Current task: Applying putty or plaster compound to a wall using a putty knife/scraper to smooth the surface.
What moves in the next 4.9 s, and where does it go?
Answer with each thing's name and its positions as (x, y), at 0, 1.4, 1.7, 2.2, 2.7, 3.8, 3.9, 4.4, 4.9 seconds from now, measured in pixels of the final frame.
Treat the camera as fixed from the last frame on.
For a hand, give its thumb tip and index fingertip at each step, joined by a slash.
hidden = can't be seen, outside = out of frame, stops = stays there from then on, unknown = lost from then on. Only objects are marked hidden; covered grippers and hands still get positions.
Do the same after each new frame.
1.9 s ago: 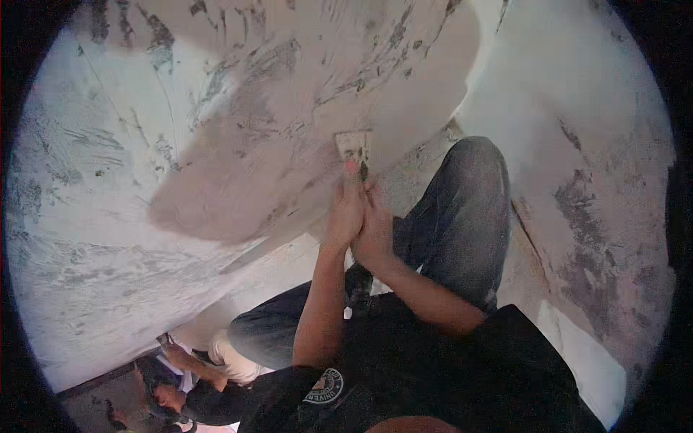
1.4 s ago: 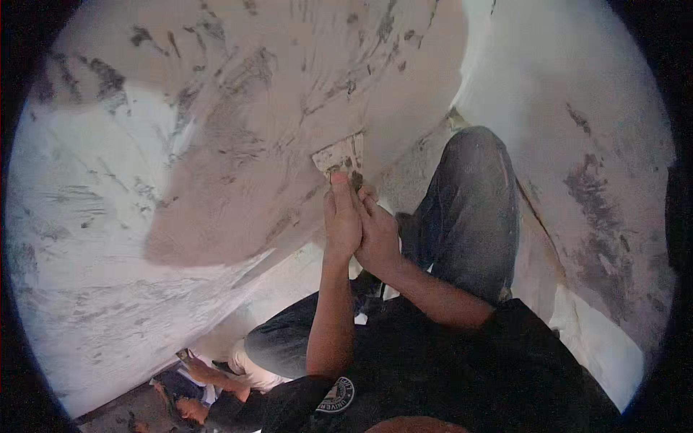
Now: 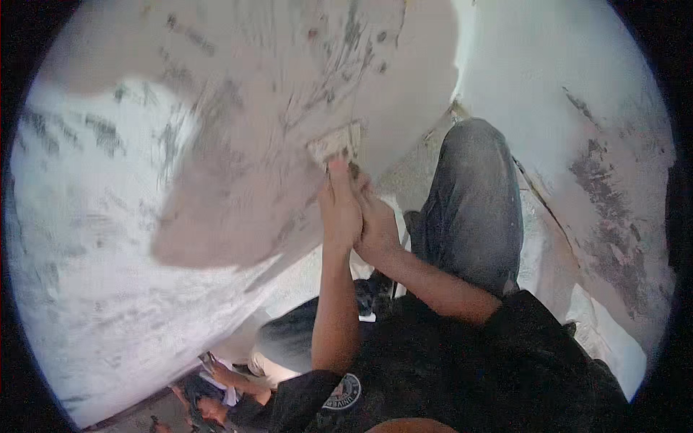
metal putty knife with yellow handle: (341, 161) (401, 306) (402, 307) (359, 230) (322, 232) (319, 224) (321, 227) (322, 225) (307, 220)
left hand: (338, 161)/(363, 176) (255, 276)/(271, 237) (246, 291)/(272, 253) (270, 278)/(291, 247) (311, 243)/(320, 215) (310, 226)/(321, 208) (316, 227)/(325, 208) (323, 221)/(329, 209) (314, 217)/(309, 212)
right hand: (347, 218)/(349, 184) (409, 315)/(416, 298) (404, 306)/(410, 288) (380, 258)/(367, 232) (343, 249)/(328, 235) (338, 234)/(321, 224) (342, 234)/(330, 225) (344, 238)/(327, 224) (332, 239)/(313, 220)

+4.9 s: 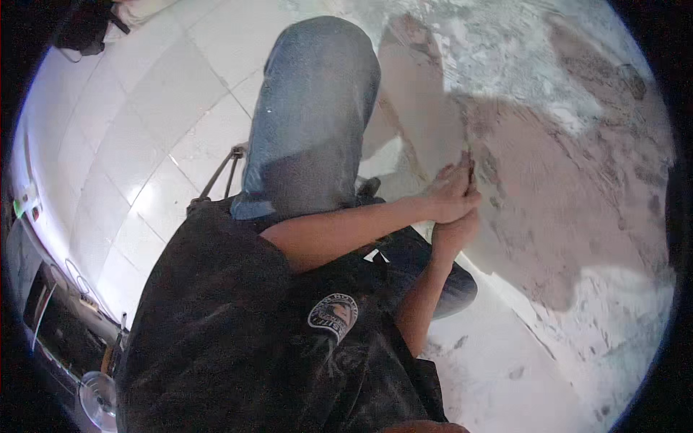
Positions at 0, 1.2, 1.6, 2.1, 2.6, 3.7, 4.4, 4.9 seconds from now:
metal putty knife with yellow handle: (471, 170) (471, 167) (464, 164) (461, 160) (473, 173) (458, 157) (443, 176) (448, 174)
left hand: (481, 197)/(464, 156) (476, 185)/(461, 143) (475, 188)/(457, 149) (472, 182)/(452, 142) (480, 197)/(467, 153) (468, 178)/(452, 141) (454, 191)/(440, 142) (461, 162)/(447, 142)
right hand: (449, 193)/(470, 179) (450, 187)/(469, 172) (441, 189)/(461, 176) (437, 185)/(452, 177) (447, 199)/(468, 185) (440, 182)/(454, 176) (425, 199)/(435, 190) (440, 198)/(455, 178)

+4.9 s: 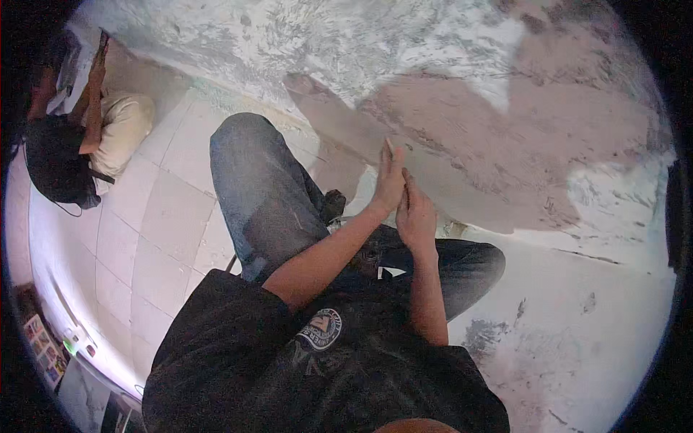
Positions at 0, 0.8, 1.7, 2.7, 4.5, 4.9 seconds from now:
metal putty knife with yellow handle: (402, 168) (405, 149) (415, 148) (403, 208) (488, 332) (495, 296)
left hand: (404, 152)/(391, 143) (434, 167)/(387, 132) (446, 174)/(400, 139) (409, 148)/(396, 167) (440, 340)/(467, 367) (480, 313)/(493, 271)
right hand: (403, 192)/(407, 168) (406, 171)/(411, 153) (404, 172)/(406, 149) (406, 242)/(411, 222) (498, 331)/(494, 328) (511, 303)/(506, 289)

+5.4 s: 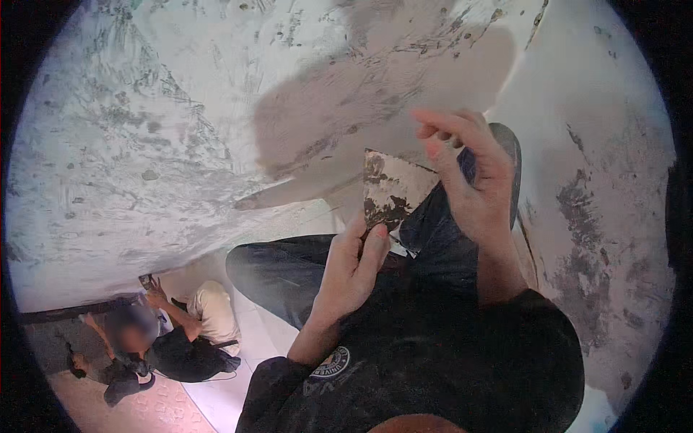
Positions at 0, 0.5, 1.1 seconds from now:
metal putty knife with yellow handle: (386, 212) (362, 225) (334, 181)
left hand: (381, 226)/(390, 222) (374, 230)/(372, 226) (348, 191)/(354, 194)
right hand: (440, 138)/(429, 114) (359, 191)/(336, 172) (362, 209)/(360, 182)

